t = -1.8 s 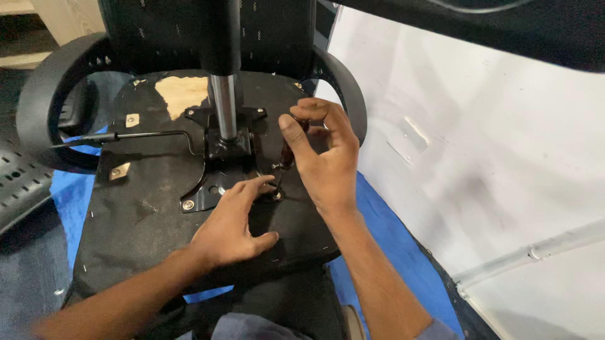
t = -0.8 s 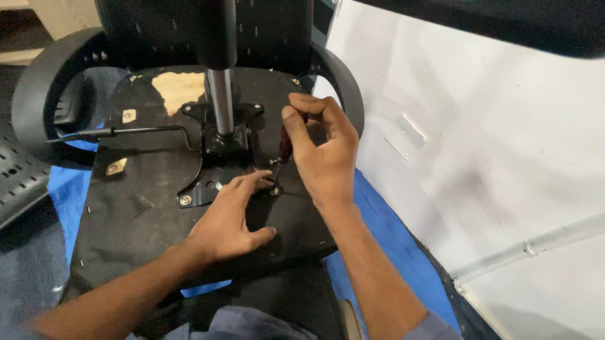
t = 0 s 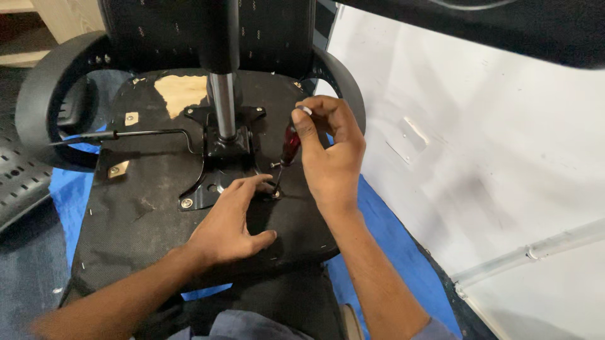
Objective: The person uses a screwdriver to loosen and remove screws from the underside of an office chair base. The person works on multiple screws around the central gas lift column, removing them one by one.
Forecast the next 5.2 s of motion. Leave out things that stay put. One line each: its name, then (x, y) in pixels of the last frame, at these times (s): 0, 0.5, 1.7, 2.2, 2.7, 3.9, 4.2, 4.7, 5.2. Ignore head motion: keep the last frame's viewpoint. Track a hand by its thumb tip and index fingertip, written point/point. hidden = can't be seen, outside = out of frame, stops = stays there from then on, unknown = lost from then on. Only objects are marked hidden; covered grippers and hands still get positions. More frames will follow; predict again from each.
red-handled screwdriver: (290, 147) (292, 154) (288, 148) (289, 149) (288, 147) (287, 148) (285, 147) (282, 147) (280, 140)
right hand: (296, 111)/(303, 108) (294, 113)/(306, 117) (294, 112)/(296, 105) (297, 116)/(302, 101) (294, 113)/(298, 103) (297, 116)/(294, 109) (292, 114)/(296, 103) (290, 114)/(298, 98) (276, 103)/(284, 91)

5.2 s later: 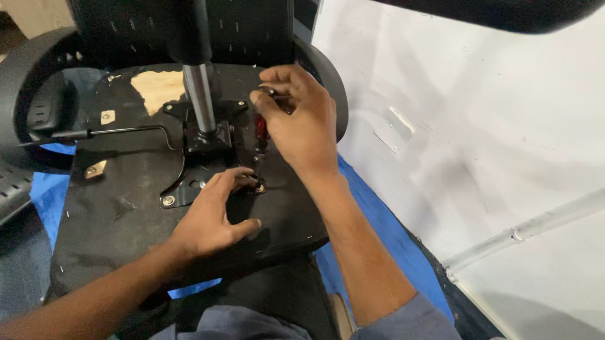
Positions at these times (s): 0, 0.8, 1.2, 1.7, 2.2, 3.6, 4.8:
red-handled screwdriver: (262, 132) (264, 143) (265, 140) (269, 140) (268, 140) (267, 138) (264, 147)
right hand: (255, 94)/(263, 82) (257, 102)/(271, 109) (264, 104)/(267, 99) (274, 102)/(275, 100) (274, 100)/(275, 99) (271, 103)/(272, 103) (257, 109)/(271, 107)

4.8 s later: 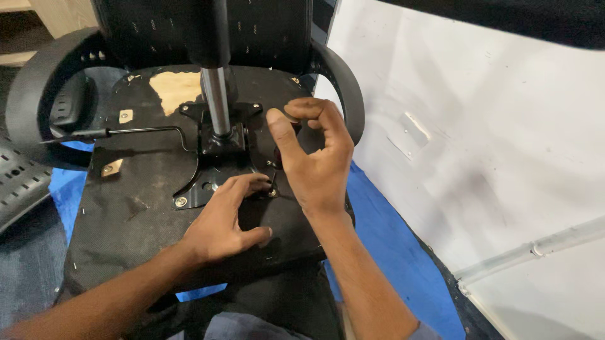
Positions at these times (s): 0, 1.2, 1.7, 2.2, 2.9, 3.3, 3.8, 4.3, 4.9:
right hand: (274, 115)/(288, 113) (289, 114)/(291, 103) (288, 110)/(289, 99) (287, 116)/(285, 106) (278, 121)/(290, 115) (271, 117)/(278, 113) (277, 117)/(287, 112) (275, 120)/(289, 117) (275, 112)/(285, 112)

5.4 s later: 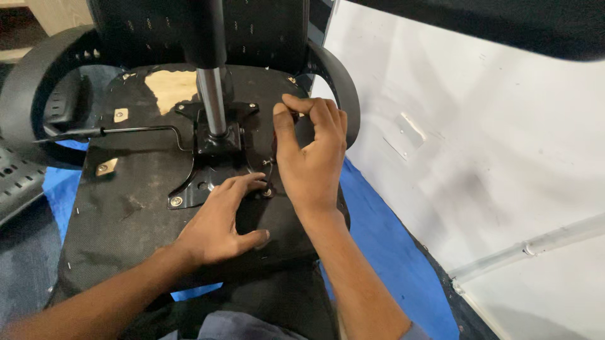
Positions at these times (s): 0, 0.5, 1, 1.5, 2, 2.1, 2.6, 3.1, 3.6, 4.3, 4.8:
right hand: (279, 108)/(284, 103) (266, 114)/(276, 106) (260, 111)/(268, 105) (263, 111)/(272, 107) (266, 116)/(275, 116) (271, 112)/(280, 102) (274, 111)/(278, 107) (267, 112)/(276, 112) (262, 116)/(275, 116) (281, 107)/(284, 101) (287, 108)/(286, 101)

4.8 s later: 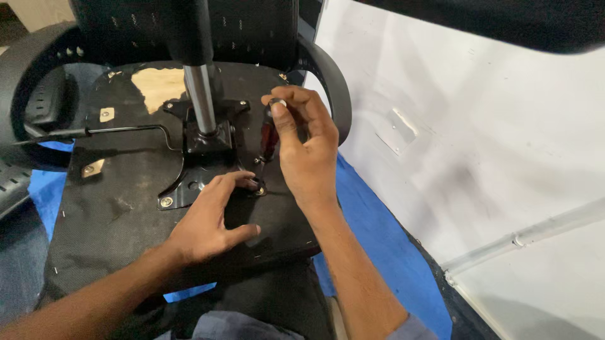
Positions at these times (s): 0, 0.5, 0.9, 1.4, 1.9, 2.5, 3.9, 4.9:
left hand: (255, 233)/(249, 176) (254, 196)/(255, 175) (257, 193)/(255, 184) stops
right hand: (277, 104)/(276, 97) (272, 99)/(274, 93) (261, 101)/(271, 104) (253, 99)/(270, 104) (244, 104)/(259, 106) (257, 101)/(271, 100) (246, 108)/(251, 99) (246, 109)/(254, 104)

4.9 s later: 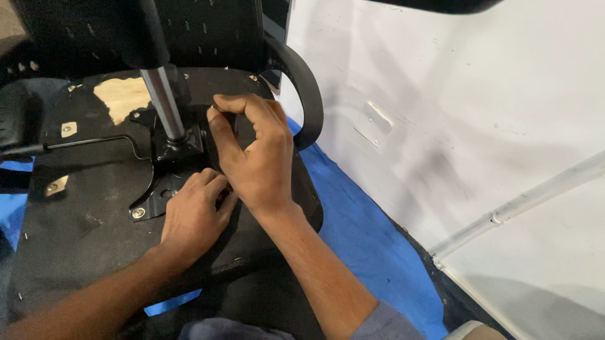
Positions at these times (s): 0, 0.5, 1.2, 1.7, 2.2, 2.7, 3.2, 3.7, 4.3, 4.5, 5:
red-handled screwdriver: (228, 140) (234, 148) (239, 143) (242, 147) (238, 146) (238, 145) (237, 142) (240, 143) (238, 143) (245, 143) (241, 139)
right hand: (209, 114)/(217, 108) (225, 112)/(226, 99) (219, 121)/(233, 117) (229, 112)/(243, 109) (221, 117)/(234, 115) (216, 120)/(234, 122) (216, 114)/(229, 113) (219, 115)/(233, 111) (223, 113)/(228, 106) (233, 118)/(243, 118) (221, 112)/(234, 108)

